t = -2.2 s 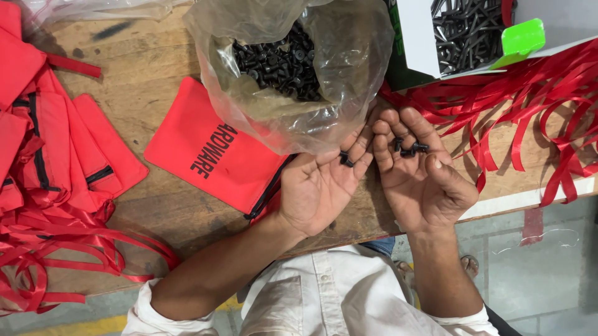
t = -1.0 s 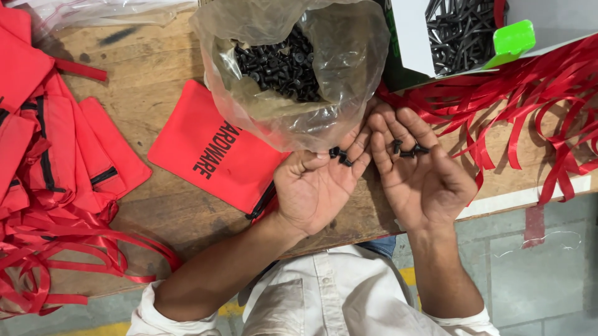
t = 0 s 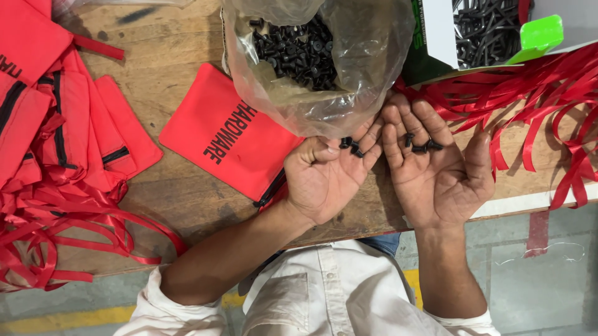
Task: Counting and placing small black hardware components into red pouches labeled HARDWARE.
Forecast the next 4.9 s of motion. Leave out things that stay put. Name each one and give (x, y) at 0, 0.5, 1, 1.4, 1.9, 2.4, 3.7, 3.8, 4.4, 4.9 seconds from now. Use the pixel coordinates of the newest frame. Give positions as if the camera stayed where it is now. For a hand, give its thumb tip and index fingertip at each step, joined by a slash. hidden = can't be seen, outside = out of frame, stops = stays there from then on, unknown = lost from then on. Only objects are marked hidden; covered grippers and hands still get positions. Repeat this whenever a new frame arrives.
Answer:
left hand: (331, 148)/(369, 103) (329, 149)/(365, 102) (329, 148)/(345, 134) (328, 148)/(345, 129) (325, 143)/(365, 98) (328, 145)/(367, 97) (327, 144)/(365, 96) (327, 144)/(367, 96) (326, 146)/(340, 131) (325, 147)/(336, 135)

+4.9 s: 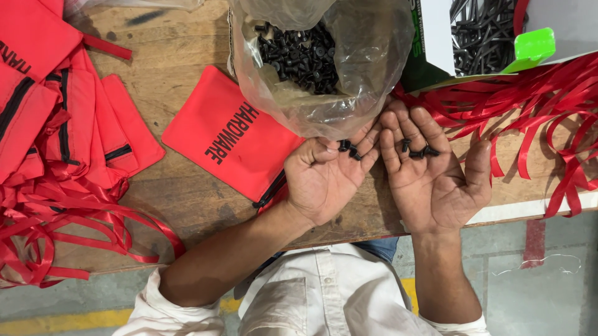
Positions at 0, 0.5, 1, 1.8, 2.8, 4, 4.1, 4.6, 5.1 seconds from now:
handful of small black screws: (419, 150) (417, 150) (416, 149) (412, 151) (412, 151) (395, 161) (385, 166) (349, 189) (296, 168)
left hand: (329, 149)/(340, 137) (328, 147)/(368, 103) (328, 149)/(337, 140) (325, 150)/(344, 127) (326, 152)/(330, 144) (404, 180)/(411, 133) (374, 181)/(377, 139) (267, 173)/(258, 166) (275, 177)/(267, 174)

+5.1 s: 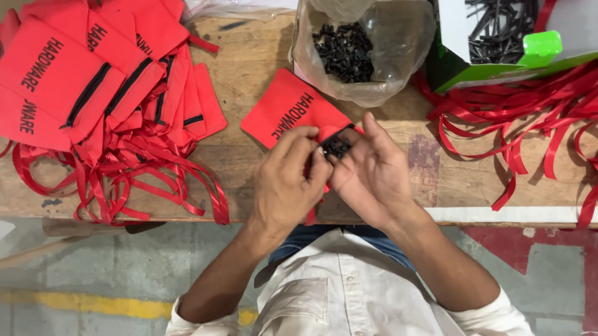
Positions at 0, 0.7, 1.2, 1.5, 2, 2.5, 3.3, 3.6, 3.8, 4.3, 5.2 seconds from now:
red HARDWARE zip pouch: (294, 117) (285, 111) (297, 119) (294, 126) (293, 119) (291, 127) (284, 132) (294, 122) (299, 122) (303, 118) (303, 139)
left hand: (316, 150)/(310, 146) (274, 135)/(267, 133) (303, 140)/(298, 138) (314, 145)/(310, 146) (308, 142)/(304, 140) (297, 143)/(292, 138) (278, 141)/(274, 137) (305, 174)/(306, 155) (309, 180)/(314, 156) (313, 185)/(318, 158) (318, 192)/(324, 199)
right hand: (374, 117)/(328, 129) (356, 82)/(275, 100) (493, 85)/(472, 60) outside outside (337, 155)/(337, 133) (340, 158)/(329, 131) (351, 164)/(341, 146) (329, 189)/(319, 168) (330, 180)/(334, 168) (328, 193)/(316, 180)

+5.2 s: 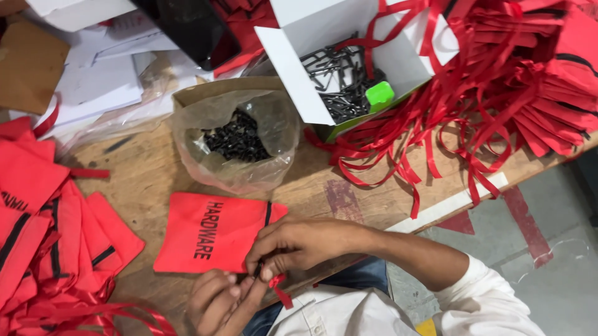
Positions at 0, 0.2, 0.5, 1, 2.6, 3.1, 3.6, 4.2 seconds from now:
red HARDWARE zip pouch: (220, 233) (217, 235) (214, 232) (223, 251) hidden hidden (439, 143) (439, 143)
red HARDWARE zip pouch: (17, 233) (17, 233) (17, 233) (17, 233) (17, 233) outside (209, 210) (198, 210)
left hand: (256, 271)/(263, 278) (255, 269)/(263, 287) (249, 267)/(254, 277) (240, 298)/(242, 281) (14, 290)/outside outside (252, 263)/(231, 251) (253, 254)/(237, 238)
right hand: (263, 273)/(249, 264) (264, 281)/(251, 273) (263, 270)/(254, 261) (279, 234)/(273, 208) unknown

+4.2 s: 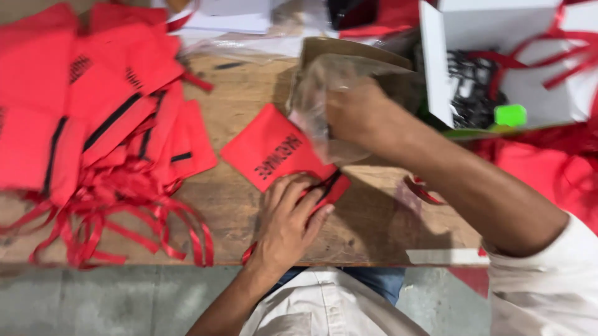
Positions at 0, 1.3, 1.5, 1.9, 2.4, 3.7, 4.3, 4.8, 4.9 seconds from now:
left hand: (331, 213)/(322, 193) (283, 159)/(292, 159) (335, 154)/(353, 163) (349, 177)/(372, 176) (375, 174)/(416, 175) (366, 168)/(414, 169) (367, 166)/(411, 170) stops
right hand: (326, 125)/(325, 112) (335, 100)/(339, 95) (387, 197)/(371, 186) (390, 227)/(379, 198) (418, 196)/(414, 181) (421, 192)/(400, 190) (505, 166)/(495, 127) (450, 154)/(437, 138) (447, 188)/(436, 169)

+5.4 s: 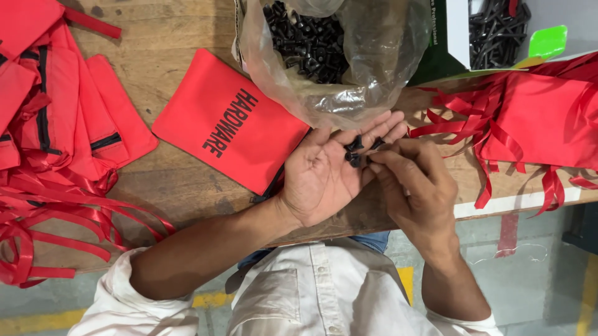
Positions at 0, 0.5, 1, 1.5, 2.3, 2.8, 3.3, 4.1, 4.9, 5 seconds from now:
red HARDWARE zip pouch: (231, 122) (231, 122) (231, 122) (231, 122) (231, 122) (231, 122) (231, 122) (231, 122) (227, 148) (236, 157)
handful of small black screws: (361, 150) (363, 152) (364, 152) (366, 148) (363, 148) (363, 147) (358, 153) (343, 177) (291, 180) (288, 188)
left hand: (326, 121)/(391, 114) (325, 119)/(391, 113) (325, 117)/(394, 115) (323, 116)/(392, 113) (324, 119)/(389, 113) (323, 124)/(388, 116) (333, 131)/(392, 123) (290, 168)/(271, 142) (274, 188)/(269, 180) (278, 191)/(273, 183)
right hand: (375, 165)/(377, 152) (385, 162)/(391, 138) (359, 175)/(367, 164) (383, 165)/(393, 163) (387, 172)/(387, 145) (364, 179)/(357, 151) (405, 170)/(420, 140) (410, 149)/(342, 146) (340, 139)/(280, 148) (332, 138)/(272, 145)

